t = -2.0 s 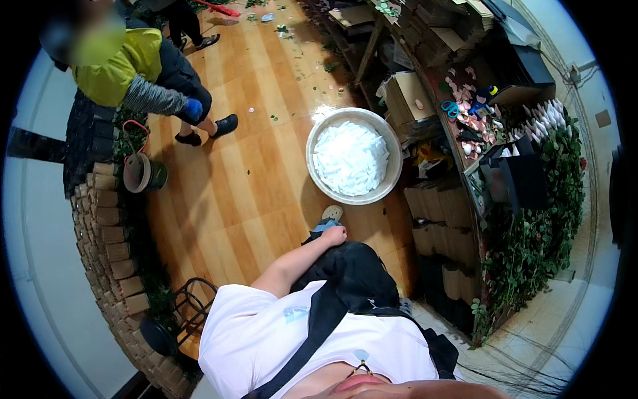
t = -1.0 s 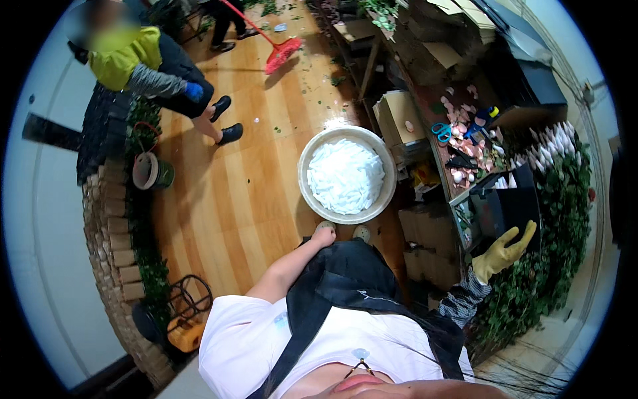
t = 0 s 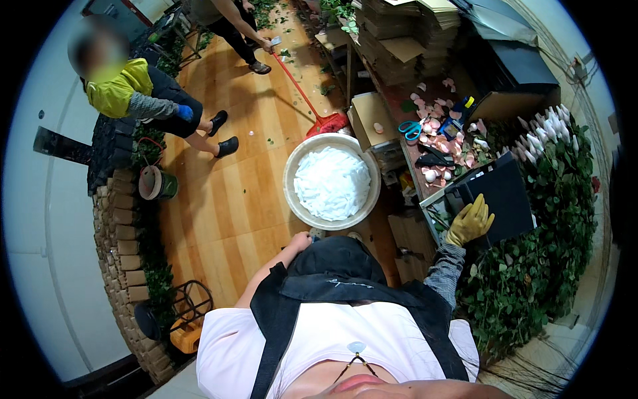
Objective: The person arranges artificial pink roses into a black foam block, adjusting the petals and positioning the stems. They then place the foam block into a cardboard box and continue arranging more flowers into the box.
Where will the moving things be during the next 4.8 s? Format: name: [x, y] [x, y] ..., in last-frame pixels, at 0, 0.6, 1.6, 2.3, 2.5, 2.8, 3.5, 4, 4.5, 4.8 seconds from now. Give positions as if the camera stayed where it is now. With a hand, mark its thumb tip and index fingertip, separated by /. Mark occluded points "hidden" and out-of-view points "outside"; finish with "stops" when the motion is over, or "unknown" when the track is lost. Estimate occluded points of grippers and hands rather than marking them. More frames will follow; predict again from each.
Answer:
pink rose: hidden hidden [493, 182] [493, 182] [493, 182] [493, 182] [493, 182] [488, 195] stops
white mesh bud sleeve: hidden hidden [477, 192] [477, 192] [478, 191] [473, 159] hidden hidden hidden hidden
white mesh bud sleeve: hidden hidden [482, 186] [482, 186] [482, 186] [482, 186] [471, 166] hidden hidden hidden
white mesh bud sleeve: hidden hidden [493, 180] [493, 180] [493, 180] [493, 180] [493, 180] [494, 184] [499, 179] [398, 145]
left hand: [312, 237]/[312, 236] [314, 236]/[313, 236] [468, 185]/[457, 197] [461, 190]/[450, 187] [464, 191]/[453, 187] [454, 160]/[452, 164] [460, 161]/[458, 165] [475, 183]/[471, 182] [488, 186]/[481, 186] [390, 159]/[382, 146]
right hand: [474, 200]/[483, 194] [474, 204]/[482, 198] [524, 252]/[533, 245] [469, 226]/[484, 209] [474, 209]/[477, 206] [464, 220]/[466, 222] [475, 211]/[477, 213] [480, 217]/[482, 225] [484, 214]/[485, 222] [483, 211]/[483, 219]

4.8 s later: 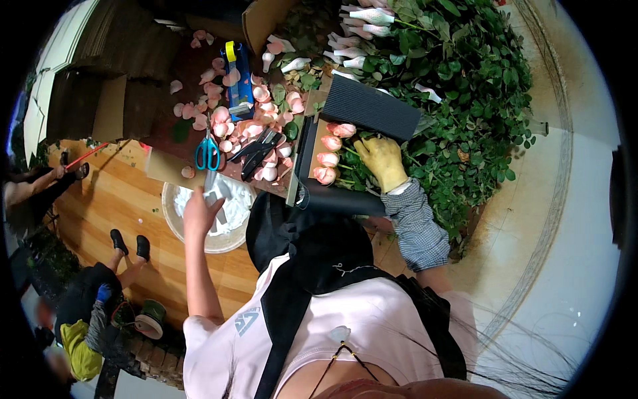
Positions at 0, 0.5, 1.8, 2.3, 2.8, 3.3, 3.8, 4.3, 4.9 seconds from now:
pink rose: [344, 131] [340, 129] [394, 161] [402, 162] [394, 167] [390, 171] [387, 172] [388, 177] [383, 177]
left hand: [222, 199]/[205, 193] [323, 139]/[317, 129] [380, 171]/[375, 167] [348, 155]/[346, 154] [374, 172]/[375, 161] [369, 168]/[371, 159] [362, 179]/[366, 168] [368, 179]/[371, 170] [353, 171]/[367, 166]
right hand: [357, 143]/[363, 146] [356, 140]/[363, 134] [391, 169]/[398, 154] [392, 172]/[395, 160] [385, 174]/[393, 156] [383, 176]/[388, 158] [382, 179]/[387, 159] [384, 183]/[387, 164] [383, 184]/[384, 164]

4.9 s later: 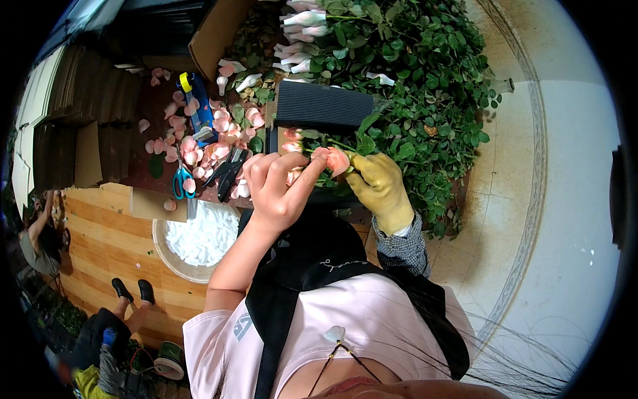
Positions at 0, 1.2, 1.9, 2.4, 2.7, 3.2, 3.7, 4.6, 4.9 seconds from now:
left hand: [311, 166]/[321, 157] [297, 152]/[293, 148] [280, 151]/[277, 157] [308, 167]/[305, 157] [318, 176]/[321, 166] [313, 171]/[316, 164] [313, 176]/[312, 158] [338, 184]/[331, 170] [337, 192]/[334, 180]

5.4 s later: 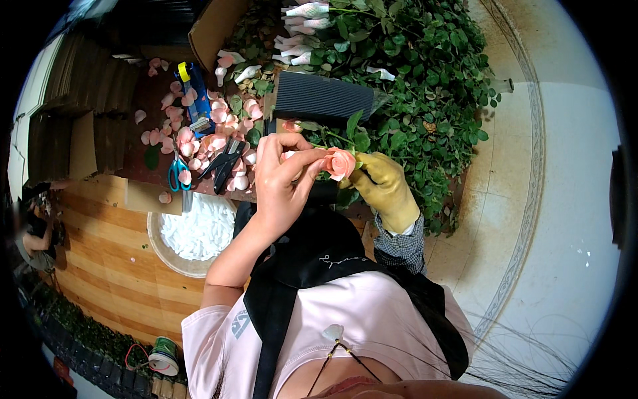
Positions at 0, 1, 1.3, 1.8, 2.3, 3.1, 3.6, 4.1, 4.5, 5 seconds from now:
pink rose: [340, 164] [333, 162] [335, 160] [335, 162] [330, 160] [337, 135] [298, 130] stops
left hand: [323, 165]/[322, 154] [310, 168]/[307, 157] [322, 177]/[314, 164] [318, 172]/[313, 166] [280, 148]/[275, 150] [254, 140]/[253, 142] [317, 200]/[312, 189] [329, 192]/[309, 183] [320, 185]/[304, 180] [280, 168]/[277, 158]
right hand: [345, 172]/[338, 157] [347, 171]/[339, 146] [348, 170]/[340, 143] [352, 171]/[343, 143] [350, 170]/[343, 142] [350, 152]/[350, 132] [325, 142]/[325, 127] [306, 159]/[303, 145] [309, 163]/[309, 149] [304, 168]/[306, 149]

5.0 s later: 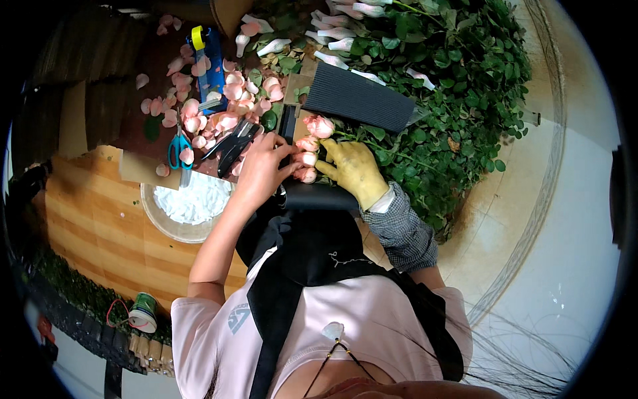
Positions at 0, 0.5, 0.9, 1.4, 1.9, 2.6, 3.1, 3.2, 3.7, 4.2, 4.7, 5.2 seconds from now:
black corrugated wrapper: [339, 146] [339, 146] [339, 146] [339, 146] [339, 146] [339, 146] [335, 148] [338, 149] [395, 182] [403, 209] [333, 148] [334, 150]
left hand: [295, 163]/[293, 152] [288, 159]/[287, 157] [317, 171]/[310, 165] [312, 162]/[306, 153] [314, 137]/[304, 118] [273, 126]/[276, 122] [278, 130]/[282, 128] [280, 136]/[282, 137] [298, 150]/[294, 153] [280, 124]/[285, 131] [85, 116]/[69, 122] [148, 133]/[113, 98]
right hand: [319, 164]/[325, 144] [320, 163]/[326, 146] [324, 160]/[327, 143] [329, 144]/[337, 139] [346, 148]/[346, 128] [326, 143]/[327, 116] [320, 146]/[323, 118] [317, 147]/[321, 119] [330, 224]/[322, 198] [375, 241]/[360, 193] [326, 156]/[329, 115] [323, 154]/[326, 118]

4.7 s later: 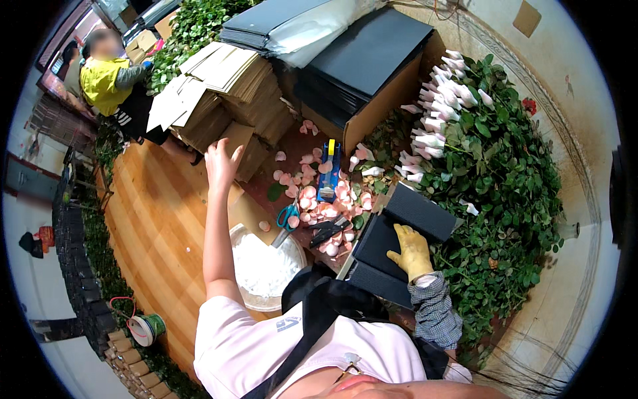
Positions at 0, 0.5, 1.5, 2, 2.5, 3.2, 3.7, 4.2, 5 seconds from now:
small brown cardboard piece: hidden [286, 170] [380, 240] [385, 239] [390, 240] [393, 234] stops
leafy rose with white sleeve: hidden hidden hidden [455, 162] [479, 238] [405, 272] [405, 272] hidden hidden
leafy rose with white sleeve: hidden hidden hidden hidden hidden hidden [472, 165] [407, 273] [403, 268]
left hand: [241, 149]/[227, 143] [281, 187]/[268, 152] [363, 268]/[360, 257] [361, 271]/[362, 258] [376, 267]/[367, 248] [373, 265]/[374, 256] [376, 263]/[377, 255] [372, 259]/[384, 242] [372, 257]/[383, 245]
right hand: [391, 255]/[399, 225] [389, 253]/[397, 226] [414, 242]/[409, 226] [479, 169]/[478, 169] [497, 252]/[492, 242] [503, 186]/[508, 179] [503, 203]/[507, 195] [433, 294]/[431, 293] [487, 154]/[491, 143]

